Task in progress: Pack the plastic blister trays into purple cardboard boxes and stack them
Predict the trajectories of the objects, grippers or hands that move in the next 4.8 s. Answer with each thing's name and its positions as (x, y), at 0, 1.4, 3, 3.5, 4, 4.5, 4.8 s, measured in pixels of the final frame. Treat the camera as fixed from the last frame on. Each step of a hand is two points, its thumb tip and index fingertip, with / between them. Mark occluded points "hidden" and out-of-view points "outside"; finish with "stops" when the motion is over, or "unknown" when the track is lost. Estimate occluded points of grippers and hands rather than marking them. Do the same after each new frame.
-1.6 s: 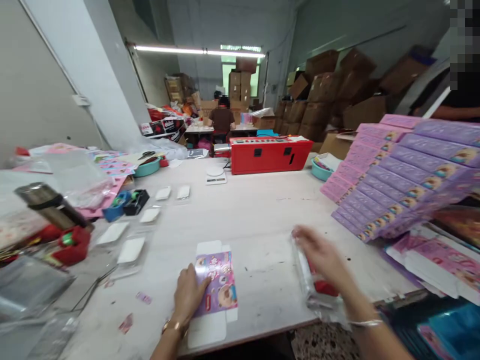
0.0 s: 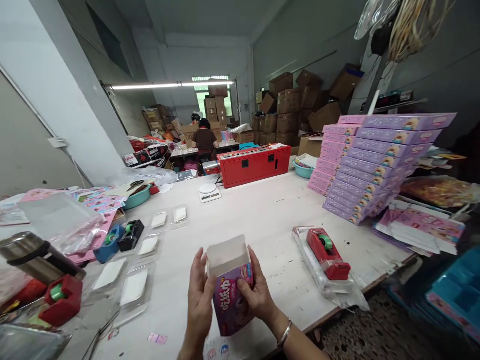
purple cardboard box: (232, 288) (249, 288) hidden hidden (202, 276) (223, 284) (224, 293)
clear blister tray with white contents: (180, 215) (180, 215) (179, 213) (203, 222) (256, 293) (260, 310) (257, 310)
left hand: (212, 274)/(208, 256) (238, 281)/(239, 283) unknown
right hand: (240, 279)/(245, 249) (251, 268)/(252, 275) (170, 223)/(180, 212) (210, 233)/(207, 227) (286, 318)/(258, 301) (267, 337)/(250, 315) (255, 335)/(242, 300)

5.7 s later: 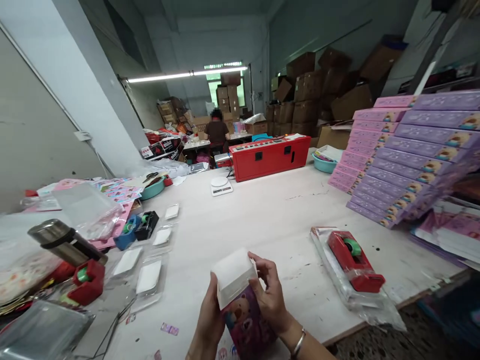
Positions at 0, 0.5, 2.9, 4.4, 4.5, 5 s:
purple cardboard box: (243, 305) (255, 351) (275, 290) (270, 288) (271, 287) (260, 283)
left hand: (216, 274)/(236, 277) outside/(252, 349) (265, 291)/(273, 282) (268, 295)/(257, 270) (267, 295)/(258, 270) (237, 291)/(215, 269)
right hand: (254, 280)/(254, 265) outside/(277, 346) (385, 278)/(393, 293) (286, 281)/(295, 238) (270, 283)/(279, 238) (290, 286)/(306, 267)

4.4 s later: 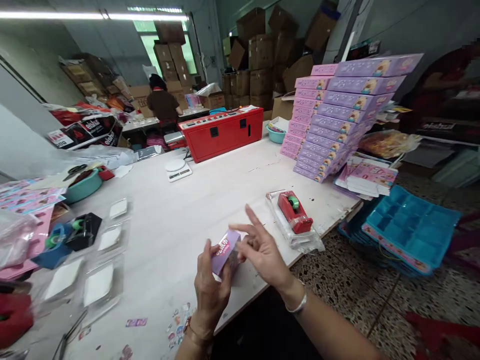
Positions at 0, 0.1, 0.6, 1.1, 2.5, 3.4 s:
purple cardboard box: (227, 254) (227, 253) (221, 252) (228, 259) (233, 249) (232, 244)
left hand: (226, 260)/(212, 243) (225, 261)/(212, 243) (197, 267)/(173, 254) (219, 260)/(225, 245) (232, 258)/(233, 270) (232, 253)/(209, 229)
right hand: (238, 244)/(246, 206) (225, 251)/(232, 209) (247, 246)/(262, 228) (236, 239)/(229, 235) (281, 191)/(259, 184) (259, 239)/(256, 242)

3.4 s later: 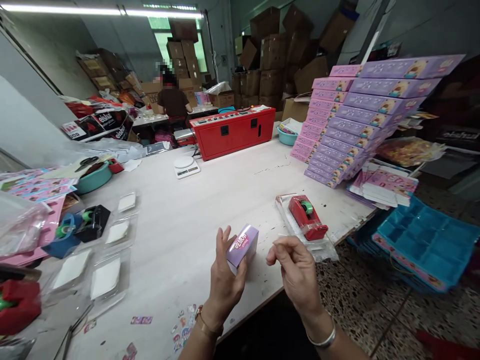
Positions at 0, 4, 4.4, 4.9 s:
purple cardboard box: (243, 248) (411, 57) stops
bundle of flat pink box blanks: (384, 186) (429, 217) (237, 234) (213, 250)
pink cardboard box: hidden (457, 202) (234, 225) (210, 242)
left hand: (243, 258)/(221, 231) (250, 242)/(239, 232) (208, 229)/(224, 216) (202, 239)/(201, 228)
right hand: (275, 245)/(271, 248) (455, 234)/(452, 225) (253, 234)/(238, 197) (216, 245)/(209, 213)

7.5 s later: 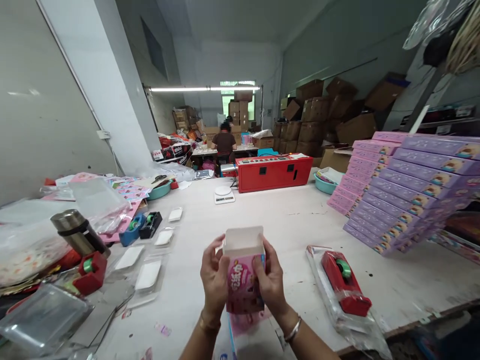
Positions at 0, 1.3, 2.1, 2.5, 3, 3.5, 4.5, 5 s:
clear blister tray with white contents: (148, 275) (148, 275) (148, 275) (146, 272) (168, 271) (176, 244) (276, 313) (274, 311)
pink cardboard box: (245, 277) (248, 267) (249, 287) (251, 288) (253, 288) (255, 288) (243, 282) (242, 283)
left hand: (226, 250)/(225, 241) (237, 260)/(238, 272) (287, 321)/(280, 287) unknown
right hand: (257, 255)/(258, 239) (255, 269)/(252, 266) (215, 260)/(216, 249) (131, 282)/(159, 250) (160, 294)/(170, 267) (184, 274)/(180, 251) (283, 336)/(266, 303) (261, 343)/(269, 285)

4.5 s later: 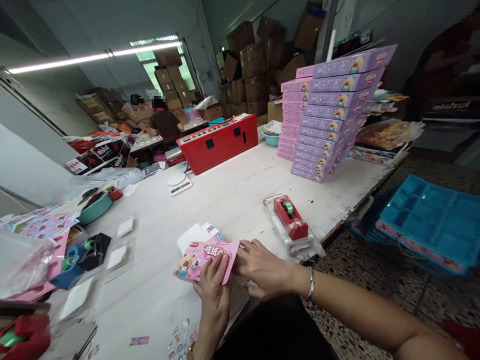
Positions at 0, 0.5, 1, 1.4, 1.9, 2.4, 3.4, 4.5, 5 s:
clear blister tray with white contents: (240, 272) (240, 271) (215, 262) (195, 253) hidden hidden hidden hidden hidden
pink cardboard box: (206, 262) (206, 264) (202, 267) (198, 267) (198, 267) (203, 267) (200, 261) hidden hidden
left hand: (222, 275)/(225, 258) (228, 275)/(230, 259) (191, 271)/(198, 260) (168, 246)/(188, 244) (181, 263)/(190, 262) (201, 267)/(201, 248) (204, 268)/(201, 261) unknown
right hand: (247, 288)/(229, 269) (232, 303)/(231, 252) (213, 262)/(225, 227) (197, 252)/(202, 231) (220, 256)/(218, 238) (210, 257)/(207, 254) (209, 269)/(203, 254) (320, 219)/(312, 225) (299, 215)/(302, 225)

